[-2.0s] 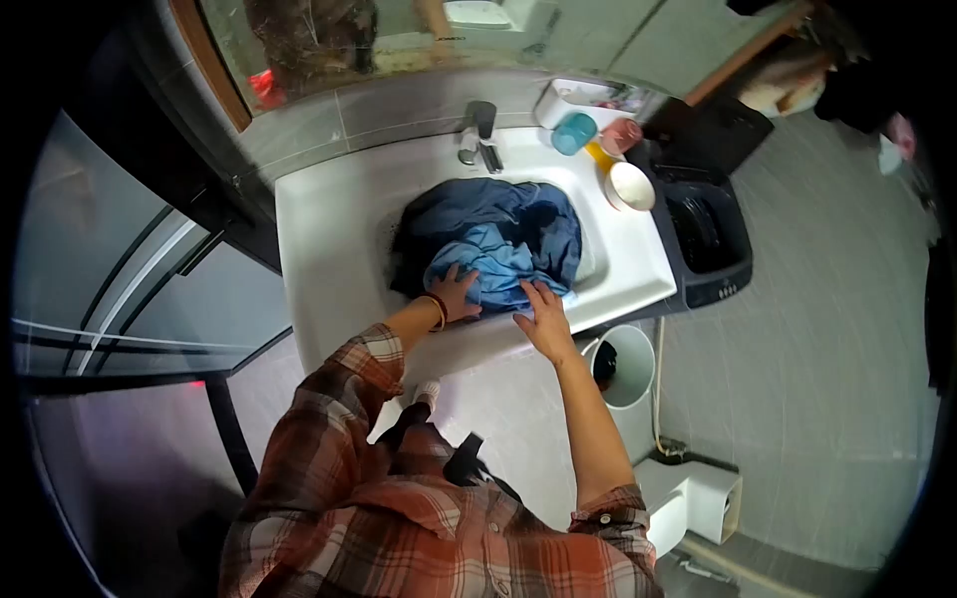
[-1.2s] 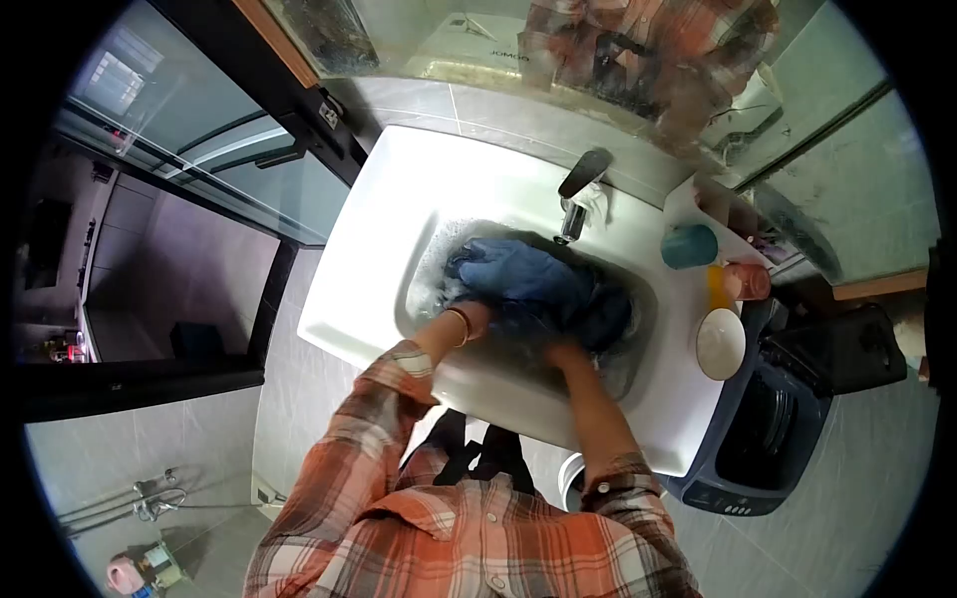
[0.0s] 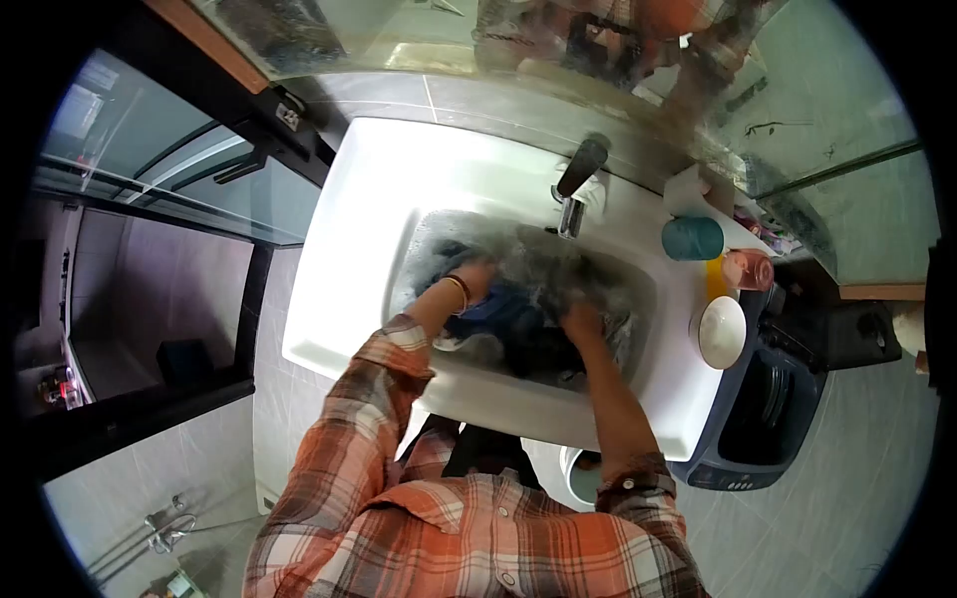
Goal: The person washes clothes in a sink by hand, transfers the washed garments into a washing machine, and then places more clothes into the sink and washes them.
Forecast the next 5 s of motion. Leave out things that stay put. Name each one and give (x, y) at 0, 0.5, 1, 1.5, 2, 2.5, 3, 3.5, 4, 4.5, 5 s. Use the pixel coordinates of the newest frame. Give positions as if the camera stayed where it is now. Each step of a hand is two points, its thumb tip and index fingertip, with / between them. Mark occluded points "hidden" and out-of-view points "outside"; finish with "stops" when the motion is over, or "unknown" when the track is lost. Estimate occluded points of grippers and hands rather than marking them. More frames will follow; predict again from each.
light blue shirt: (496, 309) (495, 301) (445, 334) (454, 356) (410, 375) (513, 318) (521, 319) (520, 321) (548, 369) (547, 353) (526, 367)
bunch of dark navy and grey clothes: (538, 306) (513, 389) stops
left hand: (480, 283)/(501, 264) (424, 239)/(446, 218) (470, 308)/(482, 300) (457, 355)/(461, 335) (404, 305)/(423, 304) (479, 351)/(465, 291) (336, 211)/(350, 219) (369, 201)/(385, 208) (521, 327)/(527, 259) (441, 267)/(449, 275) (539, 322)/(566, 295)
right hand: (561, 316)/(567, 300) (587, 328)/(593, 300) (469, 330)/(465, 325) (474, 345)/(470, 335) (470, 363)/(476, 330) (614, 334)/(578, 314) (763, 334)/(758, 324) (712, 335)/(706, 329) (627, 326)/(624, 310) (698, 356)/(702, 327) (572, 322)/(568, 301)

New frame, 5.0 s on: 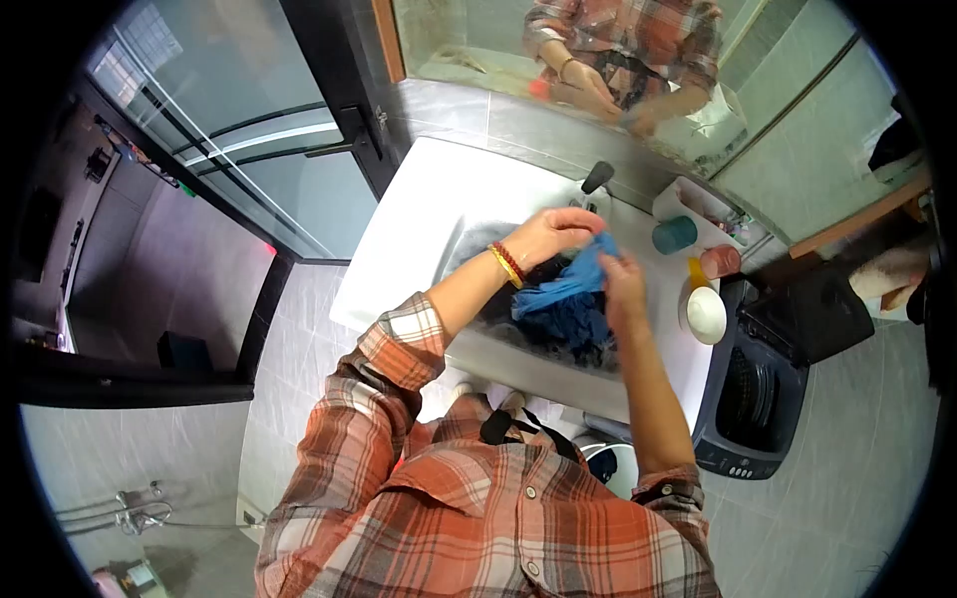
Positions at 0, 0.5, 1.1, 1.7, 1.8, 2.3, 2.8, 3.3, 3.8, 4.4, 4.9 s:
light blue shirt: (571, 284) (629, 259) (578, 303) (567, 310) (570, 302) (551, 309) (558, 287) (549, 180) (496, 276) (485, 265) (508, 265)
left hand: (585, 239)/(599, 227) (568, 315)/(563, 286) (568, 292)/(565, 295) (521, 293)/(519, 278) (531, 274)/(531, 261) (536, 299)/(527, 290) (520, 266)/(522, 255) (495, 84)/(503, 77) (457, 275)/(443, 250) (535, 283)/(524, 266) (521, 252)/(509, 239)
right hand: (601, 253)/(596, 245) (702, 226)/(694, 203) (568, 312)/(572, 306) (608, 301)/(610, 297) (613, 300)/(617, 299) (568, 309)/(578, 306) (607, 288)/(605, 280) (645, 89)/(633, 86) (526, 249)/(527, 250) (528, 238)/(511, 240) (533, 226)/(519, 236)

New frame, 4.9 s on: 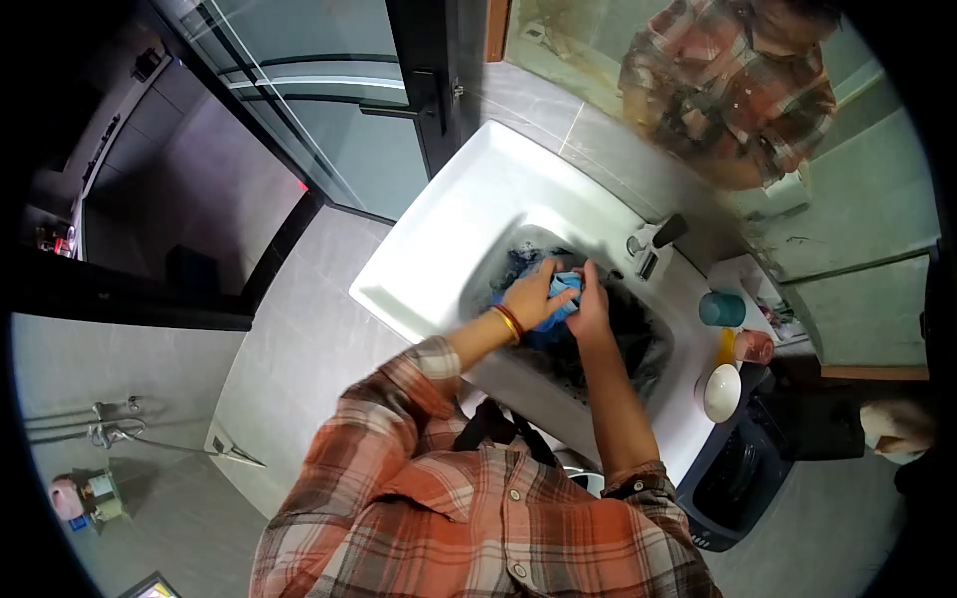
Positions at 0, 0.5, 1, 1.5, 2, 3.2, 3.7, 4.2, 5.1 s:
light blue shirt: (553, 296) (551, 316) (564, 309) (574, 351) (558, 330) (413, 239) (433, 223) (426, 231) (457, 228)
left hand: (573, 291)/(563, 269) (612, 380)/(598, 367) (569, 342)/(568, 288) (594, 400)/(600, 381) (562, 327)/(555, 303) (361, 284)/(348, 255) (388, 264)/(392, 252) (410, 249)/(385, 241) (404, 266)/(405, 270)
right hand: (591, 262)/(572, 267) (584, 316)/(563, 293) (601, 300)/(572, 284) (592, 326)/(584, 301) (570, 306)/(560, 300) (490, 155)/(491, 149) (399, 248)/(398, 230) (415, 198)/(405, 191) (569, 258)/(567, 254)

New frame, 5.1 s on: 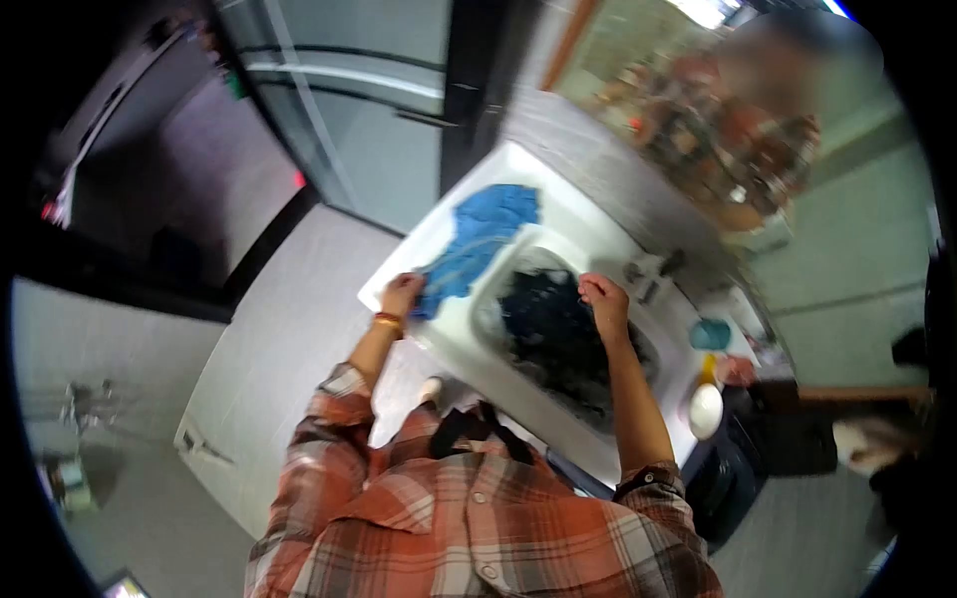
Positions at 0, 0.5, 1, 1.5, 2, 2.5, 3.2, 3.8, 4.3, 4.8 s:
light blue shirt: (476, 242) (479, 241) (484, 244) (469, 243) (449, 243) (468, 234) (476, 217) (475, 226) (465, 225) (471, 214)
left hand: (421, 275)/(420, 279) (422, 261)/(427, 263) (425, 258)/(426, 258) (406, 264)/(411, 263) (388, 259)/(395, 263) (428, 284)/(418, 261) (453, 224)/(450, 212) (464, 209)/(456, 226) (478, 230)/(469, 243) (472, 216)/(465, 227)
right hand: (585, 282)/(582, 277) (702, 408)/(705, 408) (695, 404)/(695, 406) (642, 323)/(636, 321) (465, 236)/(465, 242) (484, 244)/(481, 225) (478, 206)/(470, 204) (472, 228)/(456, 226) (491, 224)/(473, 215) (474, 218)/(456, 218)

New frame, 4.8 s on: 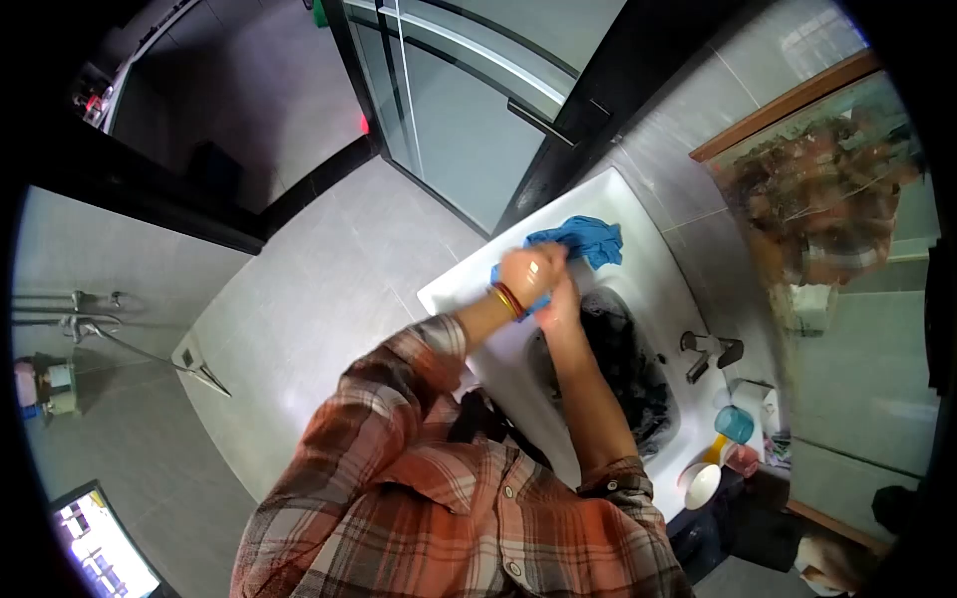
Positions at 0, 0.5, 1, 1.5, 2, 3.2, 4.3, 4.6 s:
light blue shirt: (565, 251) (559, 261) (574, 261) (576, 263) (572, 271) (537, 273) (542, 270) (524, 270)
left hand: (567, 257)/(555, 264) (513, 255)/(500, 249) (531, 243)/(525, 231) (538, 261)/(526, 255) (542, 247)/(546, 252) (512, 334)/(533, 320) (483, 312)/(489, 285) (465, 251)/(470, 259)
right hand: (567, 256)/(546, 248) (627, 226)/(630, 216) (686, 408)/(683, 401) (685, 479)/(690, 475) (711, 484)/(710, 483) (558, 275)/(559, 271) (575, 251)/(586, 234) (587, 237)/(607, 228)

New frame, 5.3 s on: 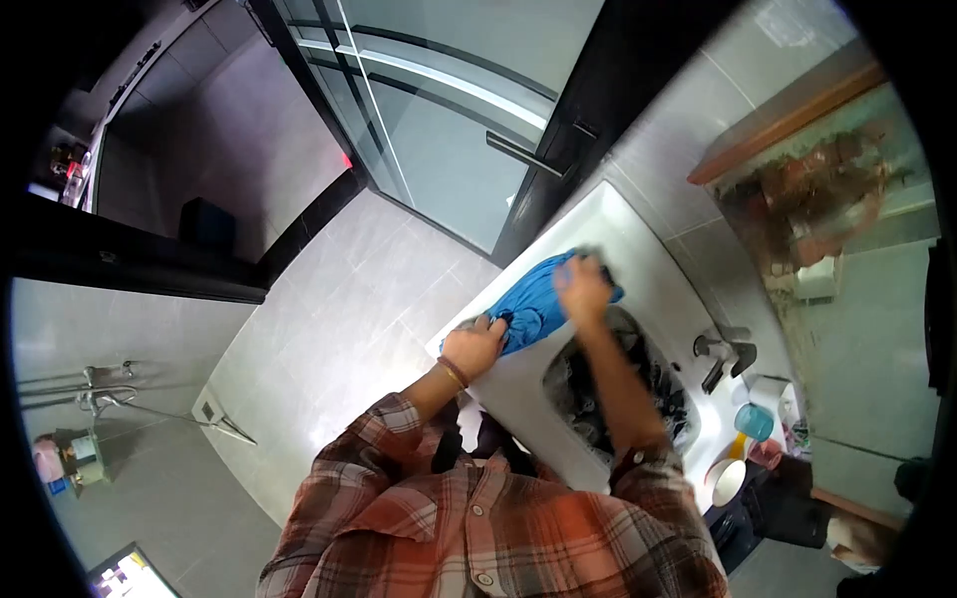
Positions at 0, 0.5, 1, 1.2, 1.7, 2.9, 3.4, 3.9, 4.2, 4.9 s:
light blue shirt: (538, 302) (533, 294) (525, 296) (538, 293) (550, 290) (534, 349) (567, 362) (552, 369) (544, 373) (565, 383)
left hand: (503, 339)/(497, 329) (506, 346)/(496, 336) (509, 347)/(500, 336) (507, 347)/(500, 335) (509, 350)/(505, 333) (587, 345)/(579, 342) (592, 342)/(584, 328) (586, 372)/(607, 346) (613, 425)/(604, 414) (600, 373)/(626, 335)
right hand: (556, 273)/(572, 261) (535, 285)/(547, 285) (529, 292)/(532, 286) (568, 263)/(577, 252) (591, 244)/(600, 240) (592, 346)/(574, 333) (633, 338)/(628, 329) (617, 361)/(590, 346) (614, 362)/(605, 359) (661, 353)/(626, 328)

